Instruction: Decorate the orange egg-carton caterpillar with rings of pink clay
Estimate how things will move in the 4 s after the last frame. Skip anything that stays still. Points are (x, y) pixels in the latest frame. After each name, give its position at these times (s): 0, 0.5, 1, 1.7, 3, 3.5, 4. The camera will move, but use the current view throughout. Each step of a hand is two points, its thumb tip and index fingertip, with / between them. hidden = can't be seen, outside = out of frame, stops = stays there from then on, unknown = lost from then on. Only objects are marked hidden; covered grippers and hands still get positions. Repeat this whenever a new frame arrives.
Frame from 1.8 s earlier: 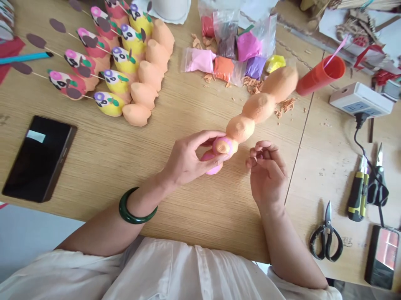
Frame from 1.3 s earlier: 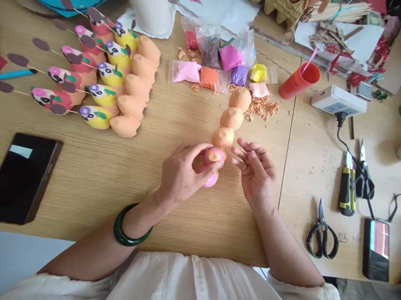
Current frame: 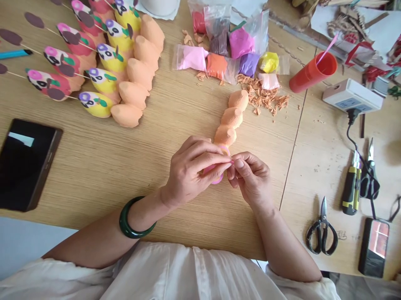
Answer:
small piece of pink clay: (231, 162) (231, 163) (231, 162) (231, 161) (241, 155) (232, 160) hidden
left hand: (229, 162)/(232, 162) (230, 162)/(233, 163) (229, 161)/(232, 162) (230, 163)/(230, 162) (224, 153)/(226, 154) (229, 163)/(234, 161) (220, 150)/(214, 139)
right hand: (234, 158)/(230, 165) (234, 158)/(230, 165) (233, 157)/(229, 163) (232, 158)/(231, 166) (240, 154)/(240, 152) (232, 161)/(233, 166) (234, 153)/(235, 158)

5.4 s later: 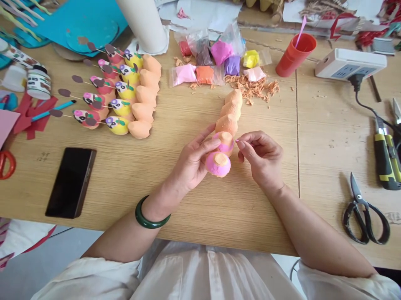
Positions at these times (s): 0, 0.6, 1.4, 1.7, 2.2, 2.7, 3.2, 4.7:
orange egg-carton caterpillar strip: (226, 126) (226, 127) (230, 131) (232, 124) (232, 122) (230, 124) (234, 123) (236, 123)
left hand: (221, 139)/(223, 129) (222, 139)/(225, 129) (228, 148)/(225, 138) (222, 141)/(220, 135) (228, 142)/(229, 130) (227, 146)/(220, 130) (227, 144)/(220, 128) (228, 145)/(225, 131)
right hand: (237, 139)/(239, 145) (231, 147)/(229, 150) (228, 152)/(225, 151) (241, 135)/(240, 147) (230, 142)/(244, 157) (229, 142)/(240, 156) (226, 143)/(232, 155) (231, 143)/(236, 155)

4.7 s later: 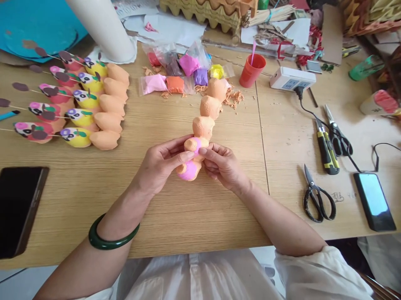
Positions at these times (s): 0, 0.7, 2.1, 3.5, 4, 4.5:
left hand: (197, 149)/(196, 135) (195, 150)/(199, 133) (201, 150)/(197, 135) (196, 150)/(198, 137) (198, 161)/(193, 142) (199, 154)/(196, 139)
right hand: (198, 146)/(207, 158) (203, 141)/(215, 158) (197, 145)/(208, 162) (204, 138)/(217, 157) (198, 146)/(211, 161) (197, 147)/(209, 162)

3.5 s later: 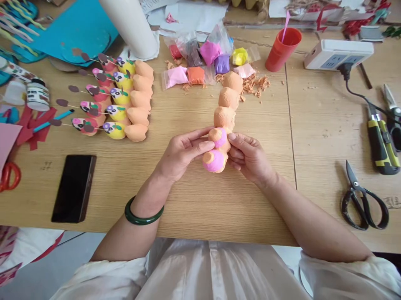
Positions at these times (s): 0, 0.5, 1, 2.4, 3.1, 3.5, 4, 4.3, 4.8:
orange egg-carton caterpillar strip: (224, 118) (220, 121) (224, 119) (222, 112) (212, 123) stops
left hand: (219, 143)/(219, 129) (221, 153)/(214, 135) (222, 147)/(217, 131) (220, 140)/(210, 122) (213, 137)/(210, 133) (207, 132)/(210, 132) (228, 148)/(225, 138) (221, 141)/(222, 144) (217, 139)/(217, 146)
right hand: (228, 130)/(239, 150) (222, 138)/(233, 154) (221, 138)/(231, 155) (231, 134)/(233, 131) (243, 117)/(240, 126) (233, 131)/(231, 130) (263, 119)/(220, 117) (239, 134)/(216, 124) (219, 148)/(217, 144)

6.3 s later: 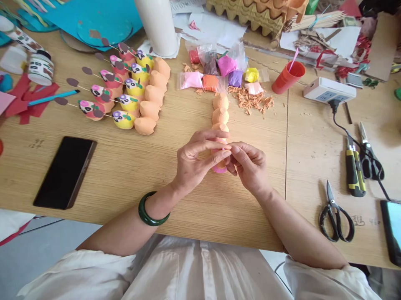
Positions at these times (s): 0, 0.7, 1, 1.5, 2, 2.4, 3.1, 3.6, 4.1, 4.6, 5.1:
orange egg-carton caterpillar strip: (220, 128) (220, 128) (220, 128) (220, 128) (220, 128) (220, 128) (225, 128) (222, 126) (210, 119) (208, 124) (205, 127)
small piece of pink clay: (229, 148) (228, 144) (227, 146) (226, 147) (227, 145) (226, 144) (238, 135) (237, 139) (228, 141) (228, 144) (229, 146)
left hand: (229, 152)/(230, 150) (227, 146)/(233, 138) (227, 148)/(234, 145) (228, 149)/(231, 136) (224, 142)/(230, 136) (226, 144)/(230, 141) (219, 145)/(219, 136) (222, 145)/(221, 144) (223, 143)/(224, 136) (230, 144)/(226, 140) (225, 140)/(217, 143)
right hand: (232, 144)/(227, 162) (230, 142)/(229, 155) (230, 142)/(229, 160) (229, 144)/(229, 152) (229, 141)/(229, 152) (226, 143)/(224, 150) (239, 132)/(238, 143) (237, 136)/(236, 142) (232, 143)/(230, 145) (230, 144)/(228, 145) (239, 135)/(233, 138)

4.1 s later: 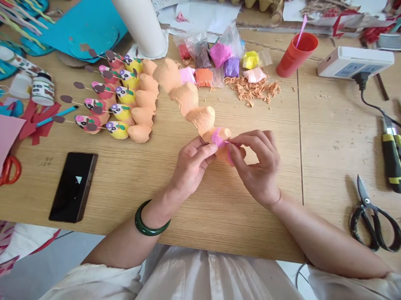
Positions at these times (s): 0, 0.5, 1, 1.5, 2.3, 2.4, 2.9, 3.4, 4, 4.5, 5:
orange egg-carton caterpillar strip: (202, 119) (199, 126) (197, 129) (202, 127) (210, 124) (209, 125) (208, 127) (210, 120) (214, 119) (222, 117) (223, 118)
small piece of pink clay: (225, 142) (225, 145) (226, 148) (218, 149) (222, 150) (223, 150) hidden hidden hidden hidden hidden
left hand: (220, 144)/(221, 136) (226, 146)/(223, 141) (221, 141)/(214, 145) (215, 139)/(214, 145) (221, 144)/(221, 140) (223, 144)/(222, 141) (219, 141)/(213, 150) (220, 143)/(216, 138) (221, 140)/(212, 123) (216, 140)/(211, 124) (216, 141)/(213, 116)
right hand: (230, 143)/(228, 146) (228, 145)/(226, 146) (236, 134)/(230, 137) (225, 139)/(218, 147) (225, 142)/(224, 137) (223, 143)/(223, 137) (223, 145)/(221, 139) (229, 142)/(224, 130) (227, 142)/(227, 131) (224, 148)/(225, 130) (225, 144)/(227, 129)

